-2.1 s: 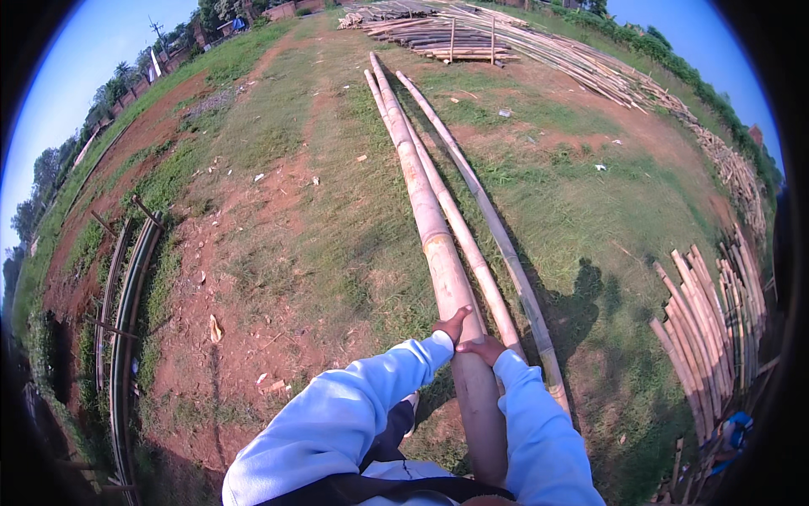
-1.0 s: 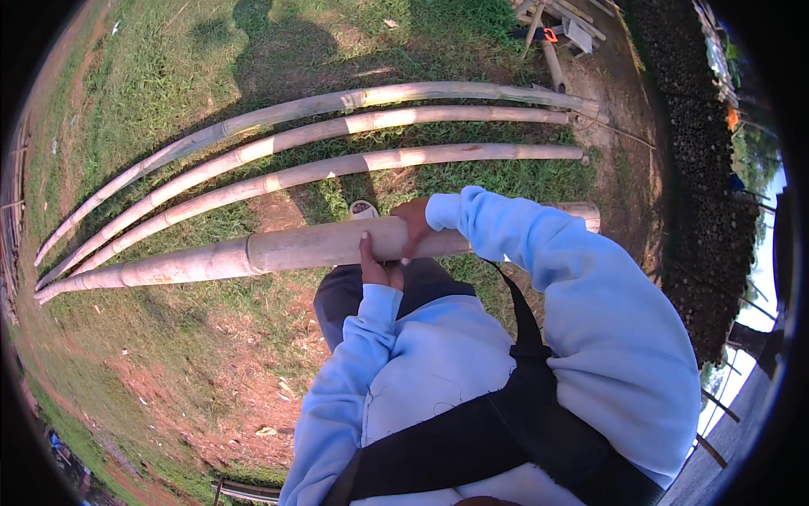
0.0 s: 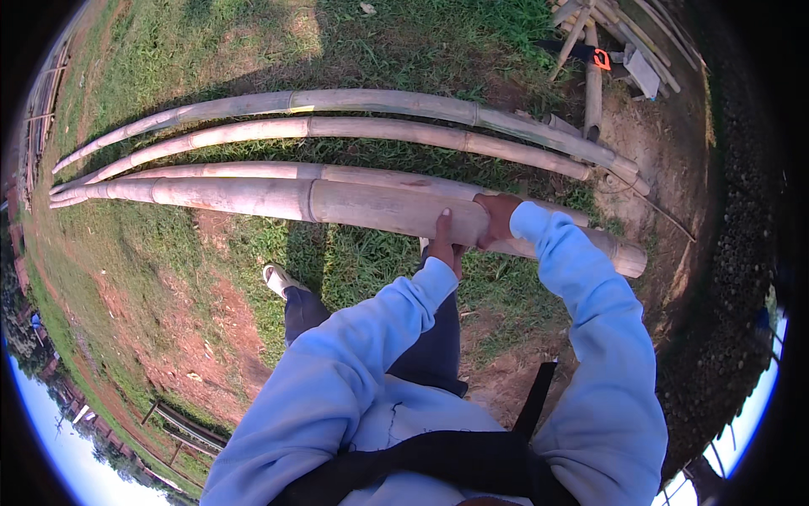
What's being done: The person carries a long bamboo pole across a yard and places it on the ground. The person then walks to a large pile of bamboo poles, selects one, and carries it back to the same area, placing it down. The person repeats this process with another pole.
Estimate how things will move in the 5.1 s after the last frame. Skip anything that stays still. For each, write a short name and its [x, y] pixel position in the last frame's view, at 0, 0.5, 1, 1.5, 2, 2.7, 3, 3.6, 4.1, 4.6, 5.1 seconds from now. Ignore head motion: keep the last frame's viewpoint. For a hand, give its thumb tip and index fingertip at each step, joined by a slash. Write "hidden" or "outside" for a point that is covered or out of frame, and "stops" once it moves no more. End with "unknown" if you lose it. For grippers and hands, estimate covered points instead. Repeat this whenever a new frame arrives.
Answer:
long thick pale bamboo pole: [278, 197] [307, 161] [158, 107] stops
left hand: [442, 213]/[452, 215] [459, 210]/[443, 204] [348, 289]/[337, 276] [313, 362]/[315, 358] [224, 342]/[229, 339] [186, 340]/[190, 335] [150, 340]/[154, 339] [138, 320]/[142, 320] [98, 304]/[100, 303] [86, 297]/[88, 295] [88, 298]/[90, 298]
right hand: [484, 248]/[478, 208] [549, 191]/[544, 165] [487, 265]/[487, 247] [353, 236]/[358, 225] [210, 194]/[215, 194] [156, 231]/[160, 226] [139, 243]/[143, 237] [78, 247]/[79, 243] [83, 241]/[86, 237] [72, 247]/[74, 244] [61, 253]/[62, 250]

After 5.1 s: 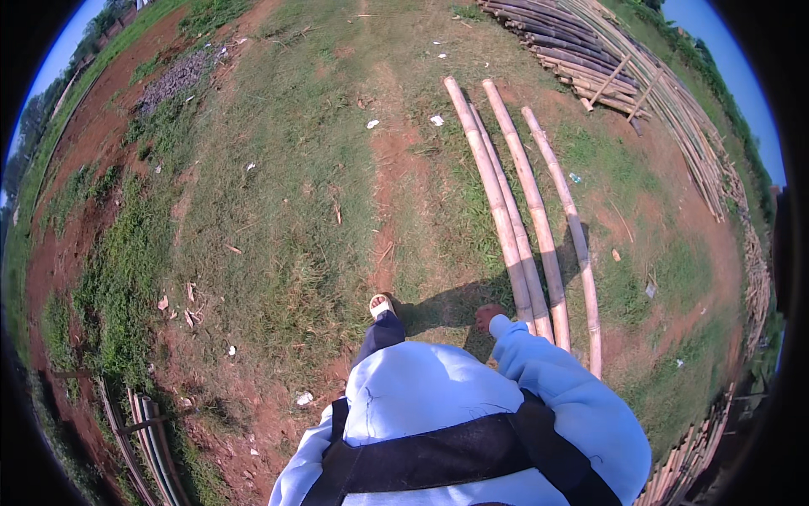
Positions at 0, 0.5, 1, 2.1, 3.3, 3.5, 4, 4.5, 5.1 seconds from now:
left hand: [353, 392]/[350, 389] [315, 203]/[314, 203] [327, 197]/[325, 200] [334, 61]/[333, 65] [358, 11]/[357, 15] [364, 6]/[362, 9] outside outside outside
right hand: [474, 318]/[475, 315] [448, 277]/[452, 280] [433, 112]/[434, 113] [413, 35]/[414, 36] outside/[417, 1] outside outside outside outside

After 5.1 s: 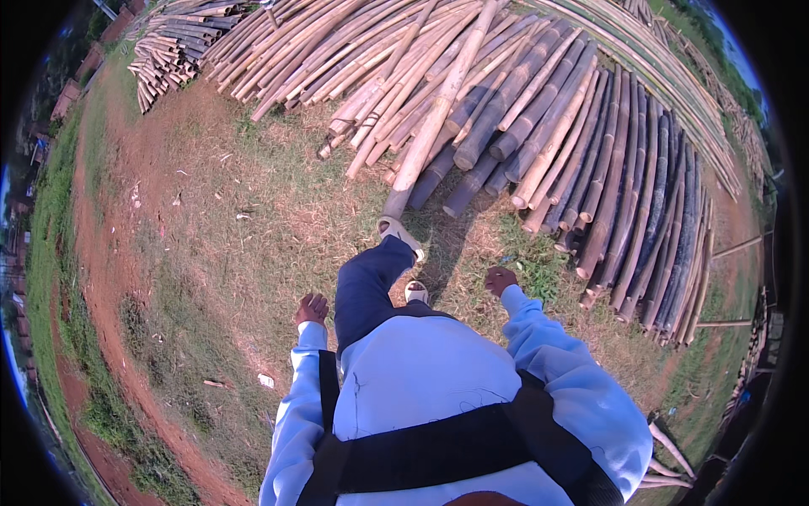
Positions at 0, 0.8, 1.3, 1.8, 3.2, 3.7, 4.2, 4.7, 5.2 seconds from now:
left hand: [303, 298]/[310, 294] [328, 352]/[334, 354] [260, 301]/[264, 301] [206, 243]/[211, 247] [160, 153]/[165, 155] [168, 140]/[167, 144] [147, 112]/[151, 113] [150, 119]/[152, 121] [155, 116]/[156, 118]
right hand: [487, 275]/[486, 271] [417, 220]/[415, 215] [338, 184]/[337, 186] [298, 169]/[303, 167] [202, 80]/[204, 82] [195, 73]/[199, 72] [204, 62]/[208, 61] [211, 31]/[216, 31] [208, 21]/[216, 14]

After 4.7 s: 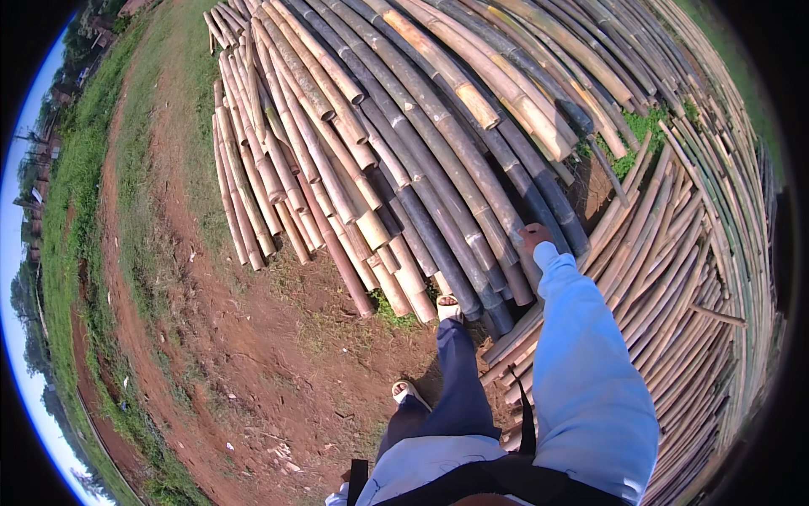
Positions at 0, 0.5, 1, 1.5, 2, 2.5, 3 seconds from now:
thick yellowish-tan bamboo pole: [423, 44] [423, 44] [451, 72] [391, 70] [357, 82] [241, 40] [157, 104]
left hand: [350, 463]/[351, 462] [366, 468]/[367, 468] [384, 484]/[385, 484] [349, 484]/[350, 483] [333, 451]/[339, 453] [277, 330]/[279, 331] [183, 227]/[205, 213]
right hand: [519, 234]/[524, 232] [489, 122]/[515, 110] [488, 123]/[511, 108] [425, 134]/[446, 124] [384, 148]/[409, 147] [348, 108]/[358, 114] [186, 205]/[180, 220]

